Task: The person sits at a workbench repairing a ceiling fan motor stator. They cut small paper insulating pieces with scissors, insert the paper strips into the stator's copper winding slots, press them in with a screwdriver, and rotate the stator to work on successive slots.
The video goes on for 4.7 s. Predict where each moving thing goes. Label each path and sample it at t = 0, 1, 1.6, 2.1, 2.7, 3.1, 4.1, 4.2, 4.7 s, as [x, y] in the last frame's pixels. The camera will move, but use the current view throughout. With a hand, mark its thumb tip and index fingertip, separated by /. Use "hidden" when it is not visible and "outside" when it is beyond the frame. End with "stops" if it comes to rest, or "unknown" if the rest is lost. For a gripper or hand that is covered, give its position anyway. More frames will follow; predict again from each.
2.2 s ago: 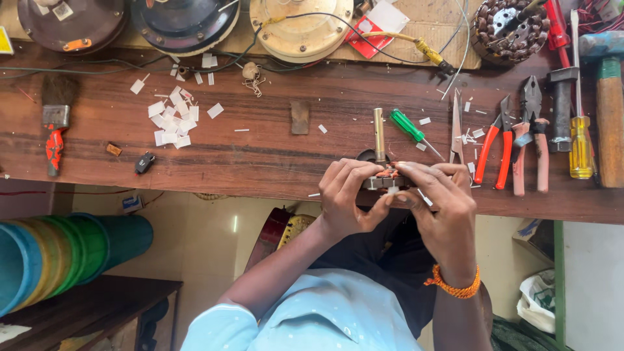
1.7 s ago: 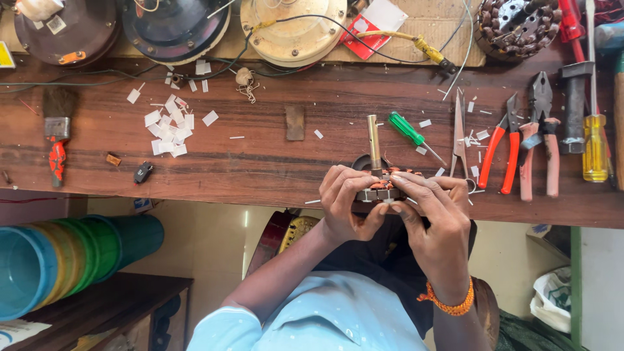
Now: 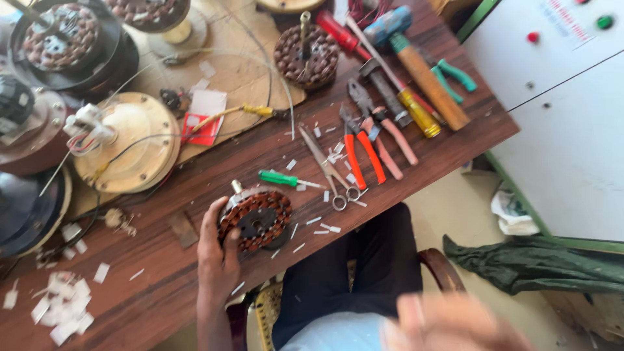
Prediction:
dark brown wound stator with shaft: [306, 57] [405, 117] [421, 201] [415, 222] [416, 229] [430, 234] [417, 228] [419, 228] [406, 218]
left hand: [237, 225]/[223, 197] [269, 259]/[271, 259] [395, 224]/[391, 200] [399, 231]/[393, 216] [394, 234]/[389, 225] [409, 239]/[401, 229] [399, 239]/[391, 225] [398, 239]/[391, 225] [348, 236]/[342, 204]

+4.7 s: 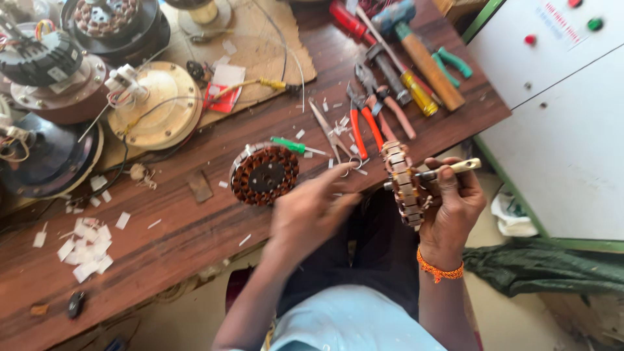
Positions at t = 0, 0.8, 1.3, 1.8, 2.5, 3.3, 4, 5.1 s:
copper-wound fan stator with shaft: [264, 174] [264, 174] [264, 174] [272, 174] [285, 181] [287, 181] [283, 177] [282, 174]
dark brown wound stator with shaft: [404, 184] [331, 46] [336, 46] stops
left hand: [349, 198]/[345, 169] [226, 219]/[223, 209] [255, 199]/[245, 184] [285, 182]/[254, 148] [301, 197]/[271, 153] [303, 188]/[288, 166] [303, 189]/[287, 155] [293, 183]/[290, 161]
right hand: [446, 165]/[449, 159] [336, 17]/[343, 5] [401, 53]/[395, 51] [425, 157]/[417, 157] [331, 197]/[332, 184] [318, 192]/[319, 170] [313, 184]/[312, 175] [321, 183]/[324, 160]

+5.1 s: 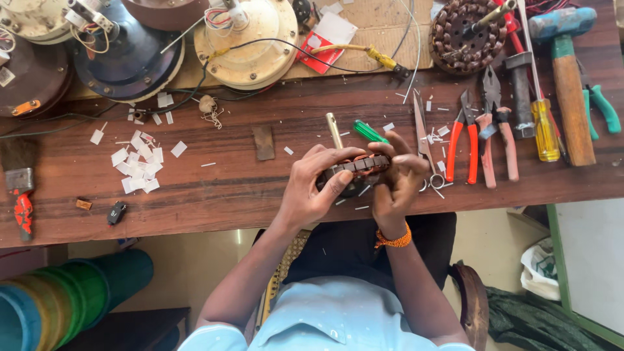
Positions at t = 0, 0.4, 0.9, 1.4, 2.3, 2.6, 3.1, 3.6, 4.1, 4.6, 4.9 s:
copper-wound fan stator with shaft: [355, 169] [355, 164] [358, 167] [356, 165] [356, 153] [347, 160] stops
steel scissors: [424, 144] [424, 144] [424, 144] [424, 144] [427, 153] [440, 137] [439, 144] [423, 152] [411, 153] [407, 157] [405, 155]
left hand: [356, 176]/[360, 150] [350, 172]/[351, 149] [358, 174]/[353, 146] [357, 176]/[354, 140] [358, 146]/[351, 113] [228, 136]/[221, 124] [193, 115]/[186, 107] [282, 92]/[285, 74] [326, 42]/[345, 22] [328, 2]/outside [337, 1]/outside
right hand: [376, 179]/[393, 160] [368, 178]/[377, 158] [366, 179]/[371, 164] [366, 172]/[366, 166] [430, 178]/[448, 172] [446, 183]/[456, 174] [449, 188]/[453, 187] [428, 183]/[433, 179] [415, 186]/[420, 182] [408, 188]/[413, 184] [407, 188]/[413, 183]

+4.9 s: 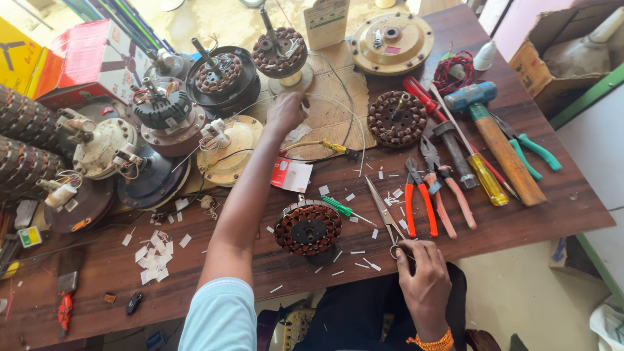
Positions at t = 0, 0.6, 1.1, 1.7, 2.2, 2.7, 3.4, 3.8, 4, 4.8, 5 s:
steel scissors: [387, 218] [402, 234] [458, 276] [381, 310] [378, 306] [388, 296] [372, 308] [372, 302] [381, 297] [394, 210] [394, 210]
small white insulating paper piece: hidden [290, 95] [322, 214] [371, 266] [365, 269] [360, 260] [364, 268] [361, 265] [360, 255] [357, 275] [360, 272]
left hand: [309, 111]/[313, 101] [289, 91]/[292, 81] [310, 212]/[316, 202] [365, 261]/[370, 256] [361, 262]/[365, 261] [358, 265]/[359, 250] [359, 266]/[363, 264] [355, 262]/[360, 261] [352, 252]/[356, 250] [349, 274]/[350, 273] [353, 272]/[353, 270]
right hand: [399, 250]/[404, 244] [411, 262]/[423, 234] [418, 277]/[422, 254] outside/[364, 323] outside/[378, 348] outside/[375, 324] outside/[362, 332] outside/[368, 335] [391, 350]/[383, 327] [371, 268]/[368, 251] [363, 277]/[362, 265]

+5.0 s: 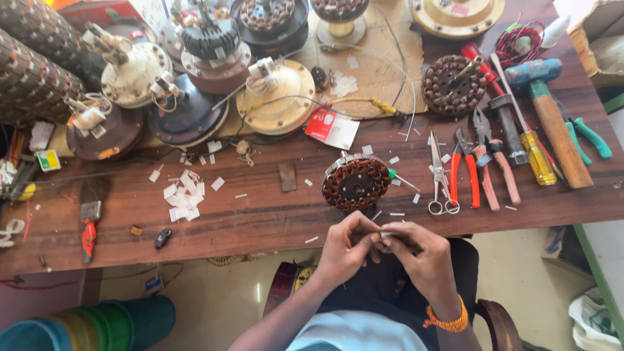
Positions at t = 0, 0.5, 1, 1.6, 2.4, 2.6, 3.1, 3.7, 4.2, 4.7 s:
small white insulating paper piece: [384, 235] [394, 237] [385, 233] [406, 224] [376, 233] [378, 238] [375, 244] [371, 239] [365, 245] [370, 258]
left hand: [378, 234]/[377, 233] [388, 234]/[390, 232] [380, 232]/[377, 231] [401, 231]/[401, 222] [371, 238]/[371, 235] [375, 239]/[370, 239] [373, 245]/[370, 245] [368, 244]/[367, 241] [365, 254]/[367, 242] [369, 266]/[362, 261]
right hand: [386, 240]/[386, 229] [398, 241]/[404, 234] [391, 233]/[391, 225] [411, 224]/[415, 211] [379, 241]/[380, 230] [379, 243]/[382, 237] [375, 251]/[380, 245] [375, 242]/[372, 237] [371, 247]/[370, 243] [379, 259]/[375, 259]

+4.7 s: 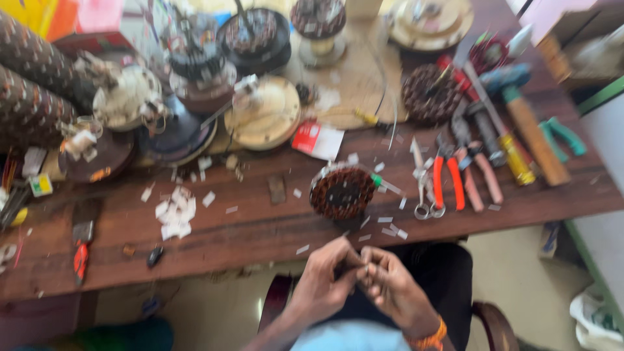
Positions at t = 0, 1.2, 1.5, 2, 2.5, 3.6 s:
copper-wound fan stator with shaft: [342, 192] [358, 205] [358, 203] [360, 202] [363, 206] [365, 201]
small white insulating paper piece: [364, 265] [382, 206] [378, 209] [376, 205] [373, 213] hidden
left hand: [362, 273]/[355, 269] [365, 215]/[364, 192] [368, 214]/[367, 190] [372, 214]/[371, 189] [369, 219]/[374, 189] [354, 228]/[361, 194]
right hand: [372, 266]/[369, 266] [388, 202]/[390, 200] [384, 203]/[384, 205] [385, 207]/[384, 200] [385, 216]/[380, 209] [368, 227]/[361, 214]

